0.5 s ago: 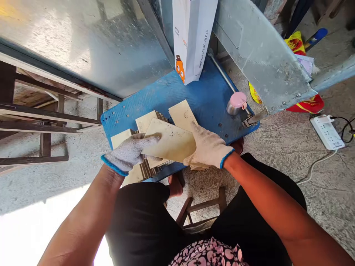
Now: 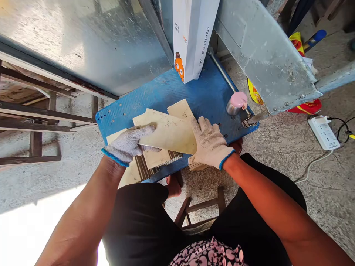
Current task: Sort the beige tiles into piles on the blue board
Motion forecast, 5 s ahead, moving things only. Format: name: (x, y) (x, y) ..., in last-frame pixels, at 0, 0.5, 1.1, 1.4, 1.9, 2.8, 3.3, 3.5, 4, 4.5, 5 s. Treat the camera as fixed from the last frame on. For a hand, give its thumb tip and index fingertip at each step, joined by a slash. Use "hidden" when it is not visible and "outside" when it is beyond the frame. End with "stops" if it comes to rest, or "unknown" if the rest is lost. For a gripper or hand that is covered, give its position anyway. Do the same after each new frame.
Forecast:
beige rectangular tile: (169, 132) (168, 131) (178, 117) (178, 120) (180, 125) (185, 123) stops
right hand: (191, 160)/(192, 120) (189, 156)/(186, 123) (183, 145)/(199, 115) (180, 145)/(197, 120) (205, 114)/(221, 91) (204, 115)/(219, 94) (205, 114)/(217, 95) (205, 114)/(216, 97) (205, 116)/(213, 99) (205, 117)/(212, 101) (203, 121)/(209, 111)

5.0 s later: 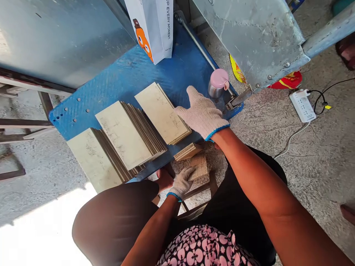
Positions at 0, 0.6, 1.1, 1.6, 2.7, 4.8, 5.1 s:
beige rectangular tile: (198, 167) (194, 166) (193, 163) (188, 162) (166, 113) (165, 112) (160, 114)
left hand: (189, 181)/(195, 169) (192, 173)/(193, 171) (193, 167)/(193, 167) (178, 161)/(179, 158) (153, 108)/(150, 108) (163, 117)/(157, 115) (161, 122)/(145, 110)
right hand: (179, 109)/(185, 96) (178, 112)/(183, 102) (178, 114)/(184, 106) (177, 110)/(184, 105) (171, 113)/(172, 110) (166, 107)/(169, 102) unknown

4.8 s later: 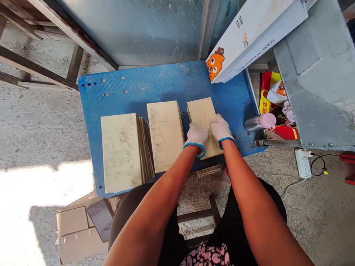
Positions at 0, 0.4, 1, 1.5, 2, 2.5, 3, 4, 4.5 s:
beige rectangular tile: hidden hidden hidden hidden (209, 193) (226, 198) (224, 175) (212, 127) (208, 124)
left hand: (207, 131)/(198, 125) (208, 135)/(198, 119) (206, 170)/(207, 159) (204, 165)/(207, 155) (208, 177)/(212, 167) (214, 216)/(215, 201) (222, 174)/(212, 182) (204, 198)/(206, 190) (202, 201)/(207, 193)

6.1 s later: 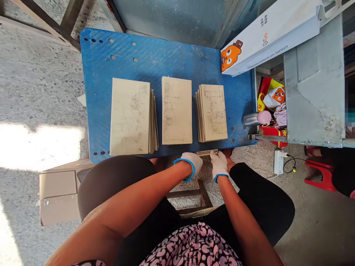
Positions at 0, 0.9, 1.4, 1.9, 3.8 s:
beige rectangular tile: hidden (210, 166) (212, 165) (218, 152) (215, 112)
right hand: (211, 151)/(211, 151) (215, 160)/(216, 160) (206, 168)/(221, 157) (205, 165)/(231, 146) (204, 107)/(230, 96)

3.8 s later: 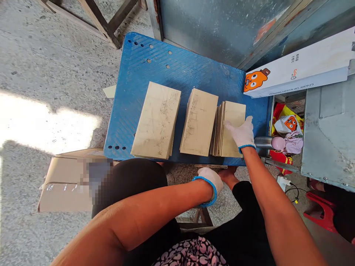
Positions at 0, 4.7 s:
right hand: (224, 123)/(250, 117) (223, 180)/(247, 164)

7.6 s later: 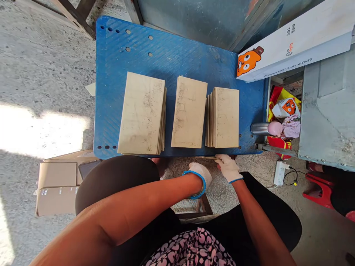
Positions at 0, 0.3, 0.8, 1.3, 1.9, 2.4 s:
beige rectangular tile: hidden (217, 168) (235, 166) (230, 159) (236, 120) (230, 116)
right hand: (217, 160)/(214, 158) (217, 168)/(215, 170) (242, 170)/(247, 156) (214, 173)/(244, 154) (221, 124)/(249, 109) (214, 119)/(241, 106)

